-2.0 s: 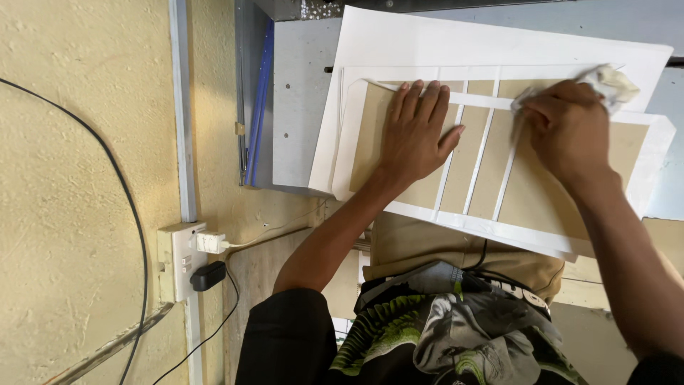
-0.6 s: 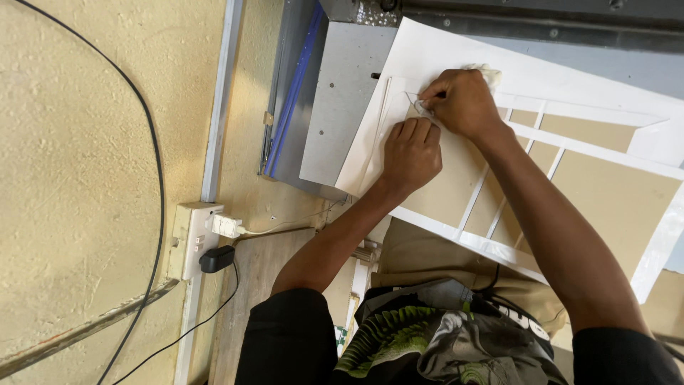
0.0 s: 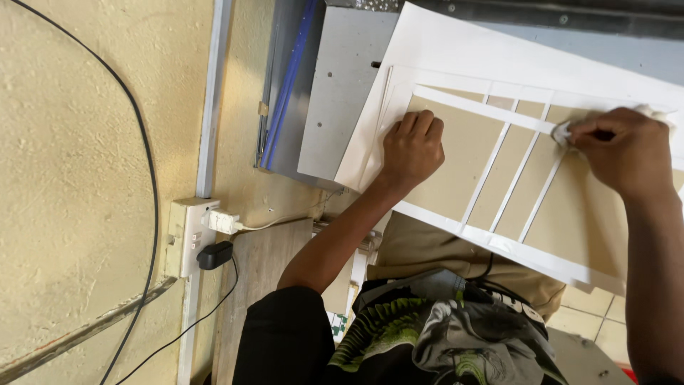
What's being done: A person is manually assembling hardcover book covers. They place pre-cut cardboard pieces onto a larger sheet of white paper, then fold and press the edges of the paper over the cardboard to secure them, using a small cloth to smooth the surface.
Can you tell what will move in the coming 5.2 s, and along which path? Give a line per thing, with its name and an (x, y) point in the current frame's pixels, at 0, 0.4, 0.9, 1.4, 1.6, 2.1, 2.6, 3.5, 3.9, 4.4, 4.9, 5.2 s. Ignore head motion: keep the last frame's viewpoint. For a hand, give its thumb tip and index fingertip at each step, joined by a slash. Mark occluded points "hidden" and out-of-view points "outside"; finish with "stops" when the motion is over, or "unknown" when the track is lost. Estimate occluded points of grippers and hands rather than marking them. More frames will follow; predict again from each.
white paper-wrapped cardboard book cover: (529, 187) (534, 187) (535, 194) (544, 193) (543, 196) (512, 248) (501, 250) (499, 238) (492, 222) (489, 217) (487, 214) (469, 207)
small white cloth: (609, 120) (539, 84) hidden hidden hidden outside stops
left hand: (419, 129)/(432, 133) (421, 127)/(430, 133) (419, 127)/(433, 131) (426, 122)/(436, 125) (440, 124)/(441, 123) (639, 211)/(618, 199) (637, 209)/(604, 219) (628, 170)/(584, 175) (619, 142)/(572, 150) (590, 119)/(571, 150) (576, 116)/(580, 137) (542, 118)/(558, 118)
right hand: (574, 135)/(576, 127) (493, 107)/(492, 102) outside outside outside (664, 204)/(655, 211) (654, 217)/(651, 217) outside (616, 268)/(619, 268) (635, 273)/(606, 270) (626, 260)/(593, 264) (605, 251)/(587, 242)

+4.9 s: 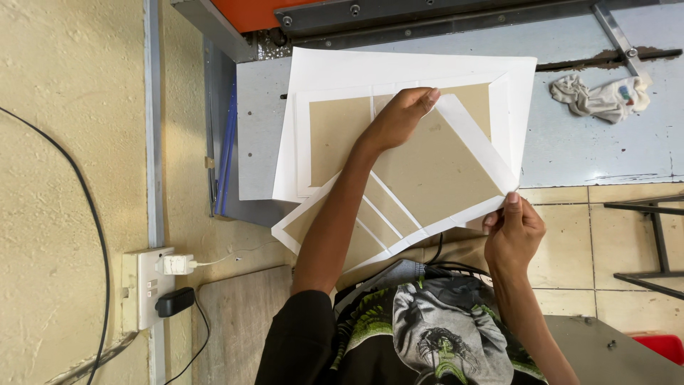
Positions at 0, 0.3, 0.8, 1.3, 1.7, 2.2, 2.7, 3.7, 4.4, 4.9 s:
white paper-wrapped cardboard book cover: (401, 190) (391, 193) (385, 193) (392, 178) (395, 179) (394, 178) (394, 184) (397, 177) (396, 184) (391, 185)
small white cloth: (601, 97) (601, 97) (601, 97) (601, 97) (601, 97) (562, 87) (470, 157) (470, 168) (475, 176) (563, 142)
left hand: (428, 93)/(442, 109) (416, 105)/(430, 103) (412, 116)/(421, 110) (425, 100)/(433, 97) (446, 143)/(474, 126) (443, 143)/(464, 136) (438, 153)/(451, 109) (399, 118)/(406, 122) (398, 124)/(409, 122) (395, 123)/(404, 126)
right hand: (517, 195)/(497, 207) (505, 196)/(490, 193) (487, 186)/(486, 181) (477, 173)/(501, 147) (480, 170)/(491, 151) (583, 103)/(581, 90) (496, 159)/(486, 157) (490, 163)/(475, 161) (499, 170)/(498, 176) (571, 145)/(557, 121)

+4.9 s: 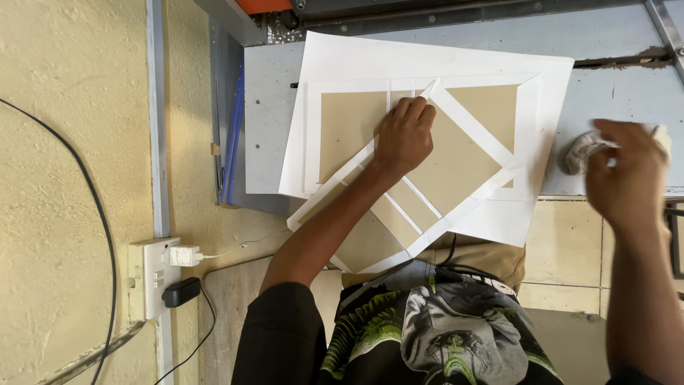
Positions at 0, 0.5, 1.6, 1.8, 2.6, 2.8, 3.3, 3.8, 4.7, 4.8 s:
white paper-wrapped cardboard book cover: (406, 184) (414, 175) (462, 222) (461, 224) (458, 229) (456, 234) (444, 241) (363, 202) (422, 236) (418, 236)
left hand: (414, 118)/(424, 123) (399, 128)/(413, 105) (331, 185)/(336, 187) (337, 183)/(342, 176) (341, 199)/(343, 185) (348, 196)/(346, 178) (312, 279)/(347, 222) (160, 193)/(203, 186) (466, 183)/(478, 179) (462, 184)/(469, 187)
right hand: (607, 151)/(594, 124) (487, 118)/(499, 138) (570, 217)/(579, 202) (432, 203)/(433, 187) (377, 197)/(377, 191) (355, 201)/(353, 197) (400, 171)/(398, 171) (585, 185)/(544, 177) (496, 172)/(486, 169) (485, 174)/(480, 175)

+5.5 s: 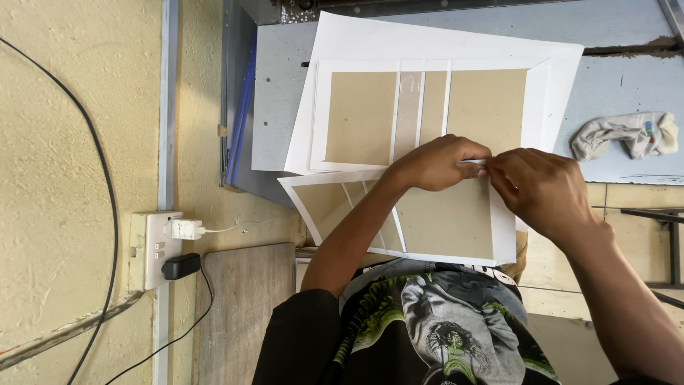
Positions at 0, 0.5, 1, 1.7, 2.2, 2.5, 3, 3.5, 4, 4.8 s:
white paper-wrapped cardboard book cover: (411, 214) (409, 210) (401, 197) (410, 158) (422, 153) (413, 152) (412, 146) (421, 154) (420, 144) (418, 142)
small white cloth: (624, 134) (624, 134) (624, 134) (624, 134) (624, 134) (624, 134) (622, 127) (559, 111) (538, 78) (533, 87)
left hand: (485, 169)/(473, 178) (472, 158)/(457, 165) (455, 127)/(433, 142) (442, 54)/(433, 72) (449, 86)/(465, 65) (477, 131)/(520, 102) (487, 126)/(509, 113) (496, 134)/(490, 77) (460, 100)/(464, 79) (437, 90)/(444, 95)
right hand: (496, 164)/(495, 167) (494, 158)/(494, 165) (516, 151)/(517, 139) (513, 145)/(508, 161) (529, 135)/(534, 119) (494, 149)/(510, 124) (598, 133)/(606, 129) (541, 142)/(528, 144) (500, 102)/(505, 116) (511, 132)/(504, 126)

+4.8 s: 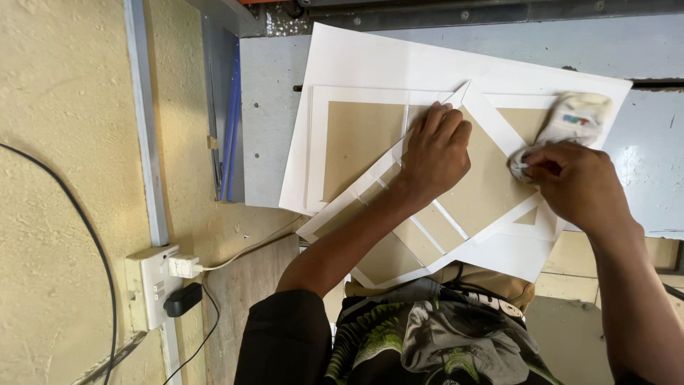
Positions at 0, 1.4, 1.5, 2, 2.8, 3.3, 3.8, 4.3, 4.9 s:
white paper-wrapped cardboard book cover: (425, 192) (416, 209) (416, 209) (414, 216) (447, 161) (450, 157) (441, 155) (450, 152) (450, 152)
small white cloth: (564, 128) (641, 194) (641, 194) (641, 194) (641, 194) (607, 182) (474, 94) (434, 176) (466, 86)
left hand: (450, 130)/(458, 137) (282, 210)/(280, 196) (268, 230)/(267, 217) (291, 237)/(300, 241) (294, 236)/(291, 206) (382, 165)/(355, 130) (373, 162)/(360, 129) stops
right hand: (532, 173)/(525, 164) (682, 149)/(664, 168) (629, 136)/(620, 137) (502, 107)/(501, 111) (598, 240)/(586, 227) (599, 194)/(608, 184) (429, 105)/(420, 100) (407, 214)/(399, 214) (432, 108)/(420, 94)

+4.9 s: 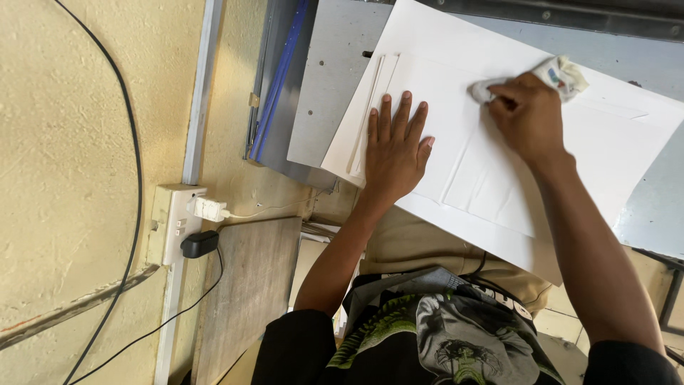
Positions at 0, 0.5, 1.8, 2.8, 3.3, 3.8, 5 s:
small white cloth: (543, 81) (495, 149) (565, 129) (496, 210) (490, 211) (521, 154) outside
left hand: (432, 139)/(424, 105) (431, 141)/(423, 106) (431, 139)/(422, 106) (430, 142)/(422, 107) (431, 140)/(422, 107) (431, 140)/(422, 107) (373, 122)/(370, 99)
right hand: (498, 100)/(489, 85) (455, 182)/(450, 175) (519, 142)/(503, 130) (520, 189)/(525, 162) (521, 191)/(519, 169) (542, 122)/(548, 108) unknown

